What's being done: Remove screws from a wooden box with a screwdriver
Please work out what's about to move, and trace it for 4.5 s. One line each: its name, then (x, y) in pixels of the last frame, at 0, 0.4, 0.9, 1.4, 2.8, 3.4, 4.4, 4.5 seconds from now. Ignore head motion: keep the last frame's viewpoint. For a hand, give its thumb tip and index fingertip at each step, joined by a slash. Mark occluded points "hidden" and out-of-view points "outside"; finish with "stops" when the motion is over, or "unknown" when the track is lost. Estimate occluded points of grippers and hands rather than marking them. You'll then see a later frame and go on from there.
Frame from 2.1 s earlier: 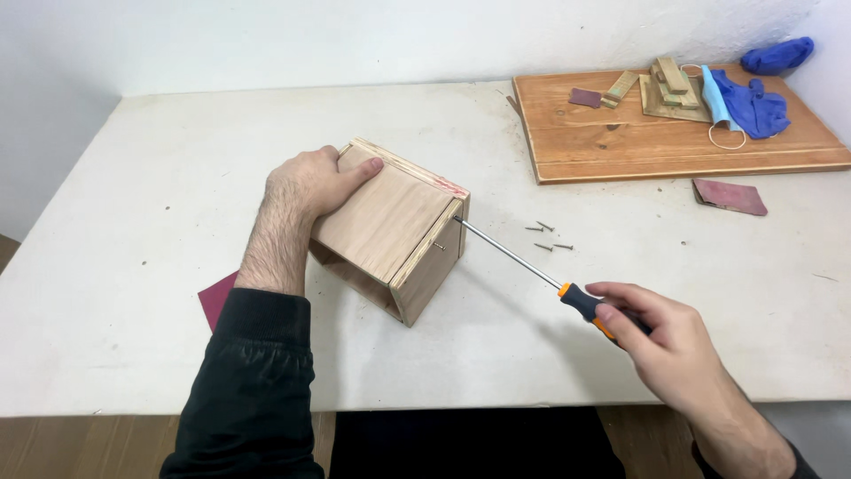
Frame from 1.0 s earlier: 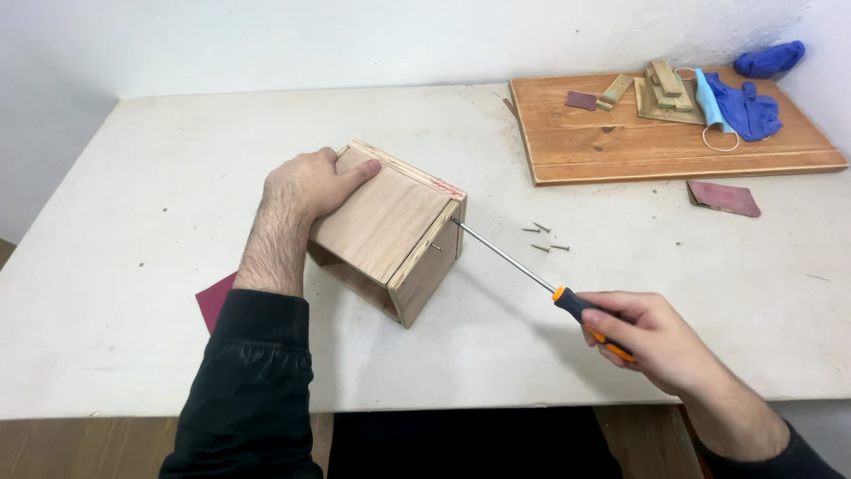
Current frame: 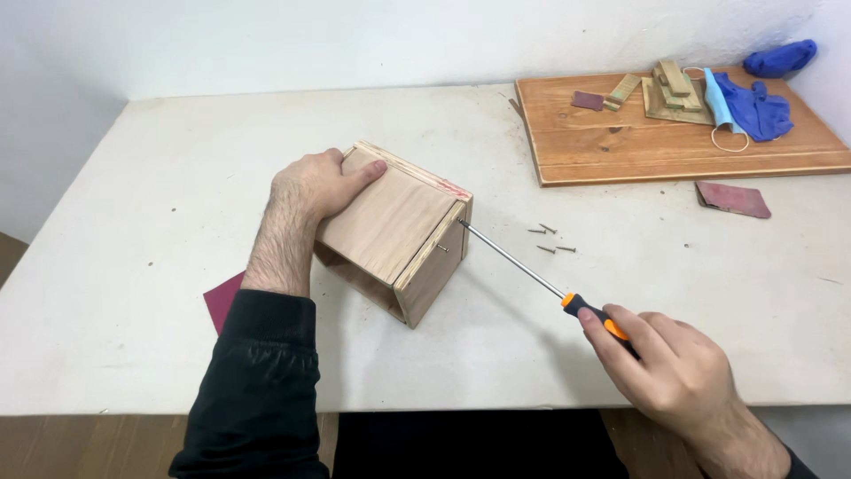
black and orange screwdriver: (565, 298) (569, 292) (542, 331) (571, 294) (575, 286) stops
right hand: (604, 321)/(591, 305) (603, 313)/(596, 301) (588, 343)/(579, 327) (607, 320)/(592, 303) (618, 302)/(595, 293) stops

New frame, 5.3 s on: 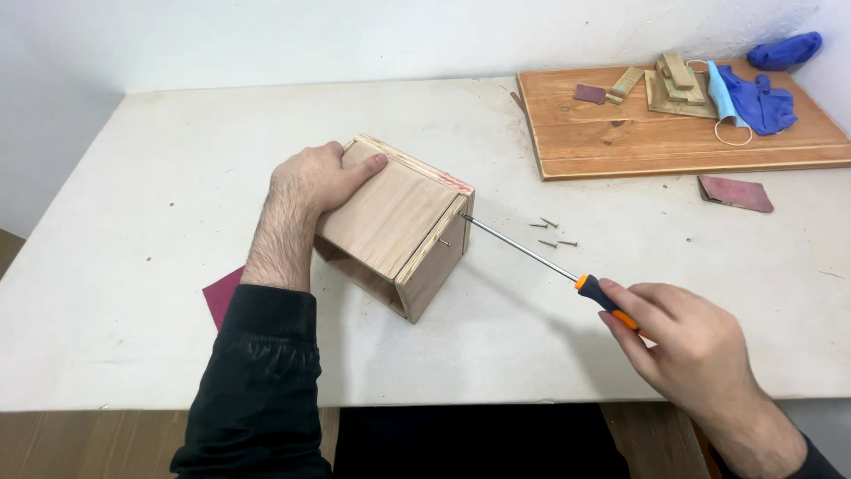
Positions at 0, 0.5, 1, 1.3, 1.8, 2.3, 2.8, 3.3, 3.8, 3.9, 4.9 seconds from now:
black and orange screwdriver: (577, 281) (569, 290) (572, 287) (560, 299) (575, 290) stops
right hand: (614, 308)/(602, 285) (611, 311)/(584, 306) (603, 312)/(601, 289) (599, 318)/(577, 313) (617, 302)/(592, 300) (617, 302)/(592, 300) (619, 305)/(597, 297) (619, 304)/(596, 298) (616, 302)/(590, 302) (615, 304)/(586, 303) (617, 326)/(610, 297)

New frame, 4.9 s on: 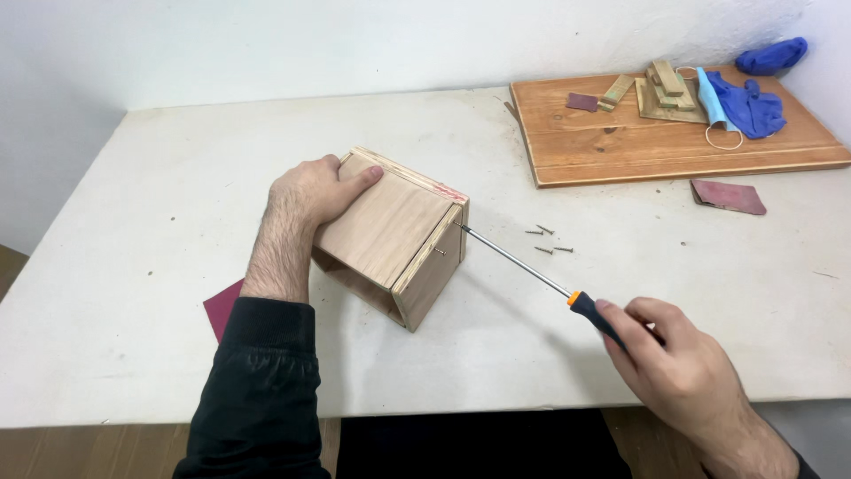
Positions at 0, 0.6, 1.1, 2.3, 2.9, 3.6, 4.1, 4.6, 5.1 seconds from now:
black and orange screwdriver: (569, 297) (573, 289) (576, 287) (574, 287) (562, 311) (514, 321) stops
small metal screw: (460, 226) (459, 226) (458, 226) (459, 226) (460, 224) (460, 224) (460, 224) (461, 223) (548, 212)
right hand: (614, 331)/(606, 302) (619, 324)/(625, 296) (614, 310)/(625, 296) (598, 310)/(612, 287) (585, 324)/(581, 307) (536, 321)/(528, 307) (474, 248)/(478, 227) (468, 228)/(468, 225) (554, 214)/(552, 209)

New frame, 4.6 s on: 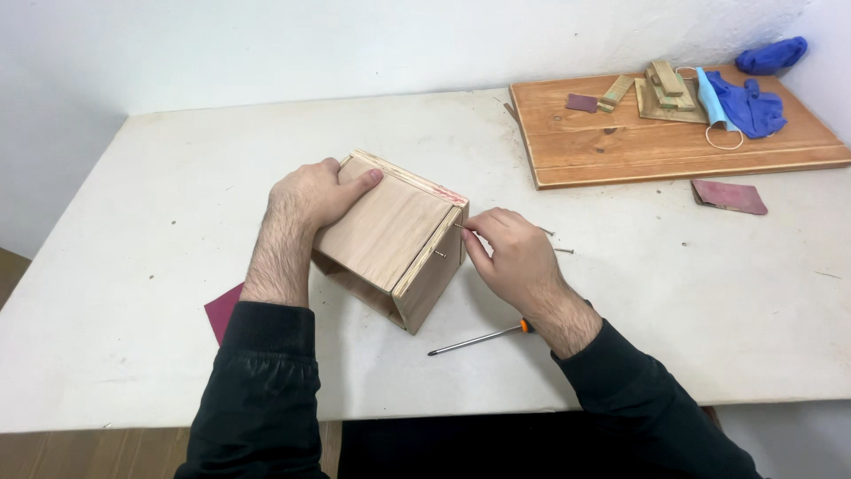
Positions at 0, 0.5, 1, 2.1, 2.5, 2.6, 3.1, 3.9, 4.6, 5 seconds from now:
wooden box: (392, 241) (392, 241) (393, 241) (391, 241) (391, 242) (391, 242) (379, 237) (362, 238) (391, 224) (393, 223)
black and orange screwdriver: (516, 329) (516, 329) (516, 329) (516, 329) (516, 329) (516, 329) (513, 331) (579, 318) (534, 336) (528, 334)
small metal screw: (460, 226) (547, 214) hidden (540, 230) stops
small metal screw: (440, 253) (440, 253) (440, 253) (463, 243) (549, 246) stops
left hand: (378, 169)/(339, 178) (378, 169)/(338, 177) (379, 167)/(338, 177) (379, 169)/(339, 177) (361, 188)/(333, 194) (359, 216)/(338, 230) (416, 302)/(400, 316) (306, 291)/(317, 272) (300, 233)/(328, 243) (301, 234)/(333, 240)
right hand: (467, 231)/(467, 228) (553, 216)/(552, 211) (516, 230)/(518, 213) (480, 247)/(483, 249) (557, 246)/(558, 245) (560, 245)/(560, 246) (535, 339)/(539, 311) (621, 339)/(609, 337) (575, 348)/(560, 361) (567, 346)/(546, 354)

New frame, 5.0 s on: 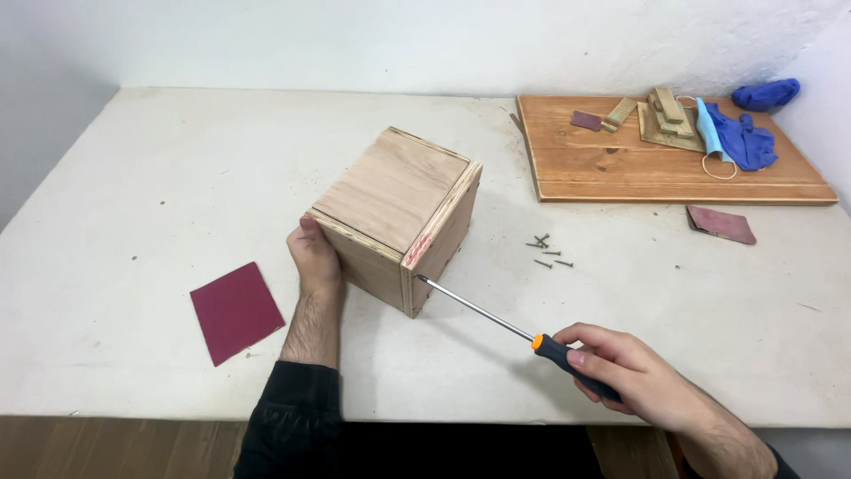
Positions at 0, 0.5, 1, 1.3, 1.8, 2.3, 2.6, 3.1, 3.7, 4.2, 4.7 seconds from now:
black and orange screwdriver: (532, 339) (528, 336) (530, 341) (527, 349) (531, 341) (532, 339) (533, 336) (537, 324) (537, 301) (536, 296) (540, 291)
small metal screw: (420, 277) (417, 272) (417, 275) (420, 275) (419, 275) (418, 273) (417, 270) (418, 264) (420, 255) stops
left hand: (304, 220)/(335, 230) (306, 219)/(334, 232) (306, 219)/(336, 229) (308, 218)/(339, 224) (309, 220)/(341, 219) (309, 219)/(336, 226) (376, 263)/(335, 256) (394, 263)/(285, 208) (583, 325)/(569, 308) (589, 310)/(577, 292) (594, 310)/(581, 281)
right hand: (569, 354)/(546, 361) (563, 360)/(543, 353) (564, 375)/(550, 349) (562, 373)/(538, 366) (567, 377)/(553, 346) (561, 371)/(559, 349) (570, 354)/(573, 350) (576, 336)/(575, 338) (586, 353)/(605, 314) (617, 327)/(612, 329) (623, 326)/(616, 307)

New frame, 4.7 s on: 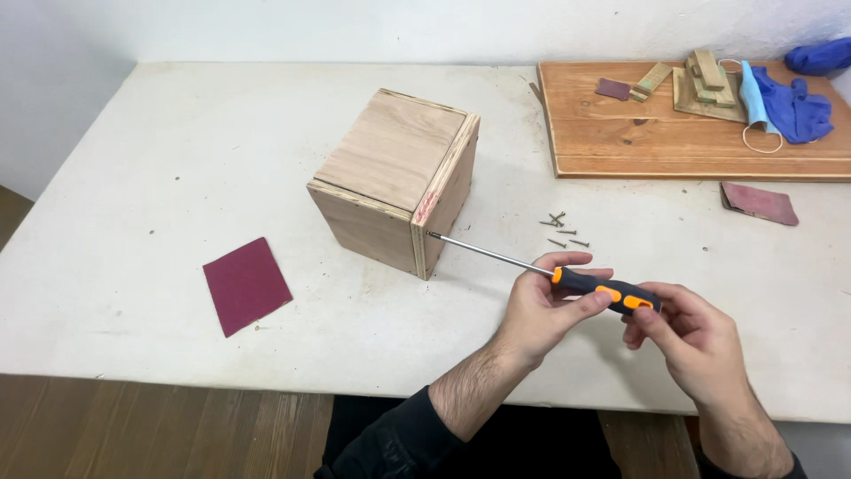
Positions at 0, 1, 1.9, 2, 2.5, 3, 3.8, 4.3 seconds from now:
left hand: (607, 296)/(595, 265) (630, 300)/(600, 301) (633, 302)/(599, 313) (634, 301)/(600, 315) (631, 304)/(597, 318) (619, 309)/(600, 289) stops
right hand: (640, 313)/(634, 292) (640, 331)/(642, 296) (645, 336)/(643, 308) (646, 337)/(643, 311) (641, 341)/(642, 314) (641, 342)/(650, 311) (641, 335)/(649, 303) (645, 330)/(647, 305)

